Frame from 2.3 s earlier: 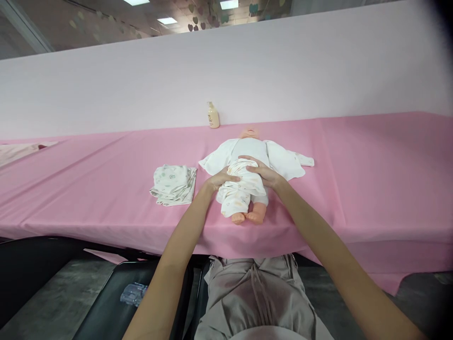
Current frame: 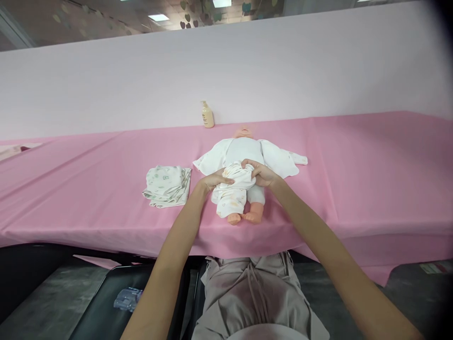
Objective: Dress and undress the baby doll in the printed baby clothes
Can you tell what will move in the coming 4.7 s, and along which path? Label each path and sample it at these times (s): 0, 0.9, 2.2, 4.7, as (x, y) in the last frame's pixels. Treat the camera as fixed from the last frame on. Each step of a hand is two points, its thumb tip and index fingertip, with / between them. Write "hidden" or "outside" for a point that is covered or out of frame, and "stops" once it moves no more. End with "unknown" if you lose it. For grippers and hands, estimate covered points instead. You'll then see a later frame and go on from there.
left hand: (235, 185)/(241, 171) (234, 184)/(240, 170) (231, 186)/(235, 176) (225, 157)/(227, 158)
right hand: (251, 180)/(243, 167) (249, 181)/(238, 165) (257, 166)/(256, 152) (250, 171)/(244, 163)

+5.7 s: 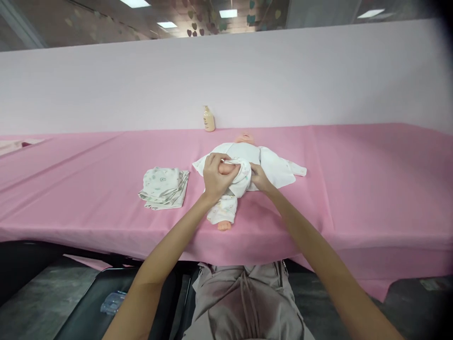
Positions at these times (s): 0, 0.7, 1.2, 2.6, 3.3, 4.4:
printed white baby pants: (230, 192) (243, 191) (241, 187) (243, 196) stops
left hand: (237, 165)/(230, 161) (262, 212)/(265, 219) (279, 207)/(284, 202) (235, 169)/(225, 174) (225, 163)/(220, 171) (229, 165)/(225, 167)
right hand: (243, 173)/(236, 170) (257, 160)/(255, 160) (255, 167)/(251, 171) (251, 168)/(251, 169) (251, 166)/(255, 170) (255, 164)/(259, 168)

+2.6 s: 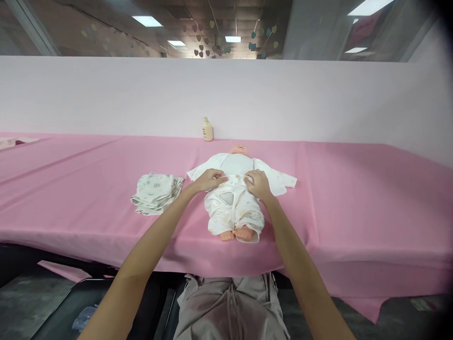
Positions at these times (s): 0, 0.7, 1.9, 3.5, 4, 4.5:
left hand: (228, 179)/(218, 183) (219, 173)/(214, 180) (224, 175)/(219, 177) unknown
right hand: (243, 179)/(244, 180) (244, 177)/(247, 181) (248, 176)/(251, 179) (257, 166)/(246, 177) (255, 167)/(247, 176) (255, 172)/(257, 179)

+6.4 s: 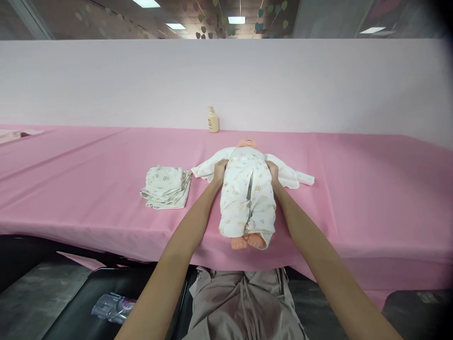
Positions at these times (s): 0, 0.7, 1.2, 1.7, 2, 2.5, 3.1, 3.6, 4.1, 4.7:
printed white baby pants: (248, 196) (249, 195) (247, 211) stops
left hand: (228, 161)/(232, 165) (228, 158)/(229, 161) (229, 158)/(221, 154) (233, 136)/(227, 135) (261, 165)/(261, 161) (256, 171)/(255, 167) (243, 145)/(245, 148) stops
right hand: (262, 163)/(267, 168) (266, 162)/(266, 163) (270, 155)/(269, 160) (285, 164)/(283, 159) (269, 141)/(269, 136) (247, 147)/(251, 150) (252, 151)/(253, 153) (251, 146)/(248, 148) (250, 142)/(248, 147) (253, 145)/(253, 148)

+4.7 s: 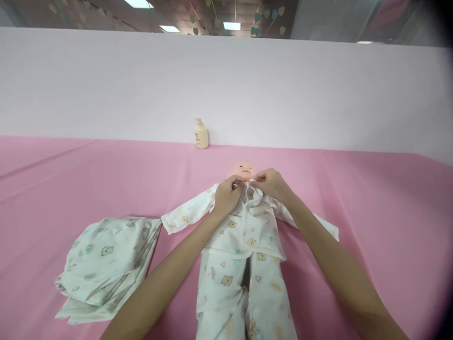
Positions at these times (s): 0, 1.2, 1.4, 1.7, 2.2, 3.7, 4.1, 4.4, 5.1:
left hand: (242, 183)/(246, 183) (240, 184)/(243, 180) (243, 182)/(243, 180) (240, 188)/(243, 179) (240, 189)/(244, 180) (244, 193)/(248, 189) (244, 197)/(251, 188) (240, 196)/(245, 195) (247, 216)/(244, 223)
right hand: (254, 183)/(254, 187) (248, 185)/(246, 188) (249, 186)/(247, 192) (250, 188)/(249, 193) (247, 184)/(245, 185) (259, 195)/(252, 203) (253, 199)/(254, 202) (247, 191)/(251, 192) (250, 202)/(266, 212)

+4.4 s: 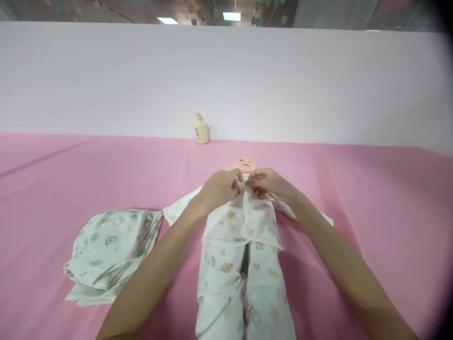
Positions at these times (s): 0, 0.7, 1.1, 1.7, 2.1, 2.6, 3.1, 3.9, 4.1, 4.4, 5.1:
left hand: (238, 188)/(243, 187) (245, 207)/(243, 214) (248, 209)/(245, 212) (248, 202)/(254, 204) (247, 202)/(244, 197) (244, 203)/(248, 197) (238, 208)/(244, 199) (240, 211)/(245, 199) (241, 214)/(244, 201) stops
right hand: (246, 184)/(249, 184) (249, 193)/(264, 204) (257, 208)/(255, 210) (263, 201)/(260, 205) (258, 199)/(257, 205) (256, 207)/(251, 213) (255, 214)/(254, 216) (248, 212)/(254, 219) (254, 214)/(255, 223) (265, 223)/(256, 231) (247, 212)/(251, 220)

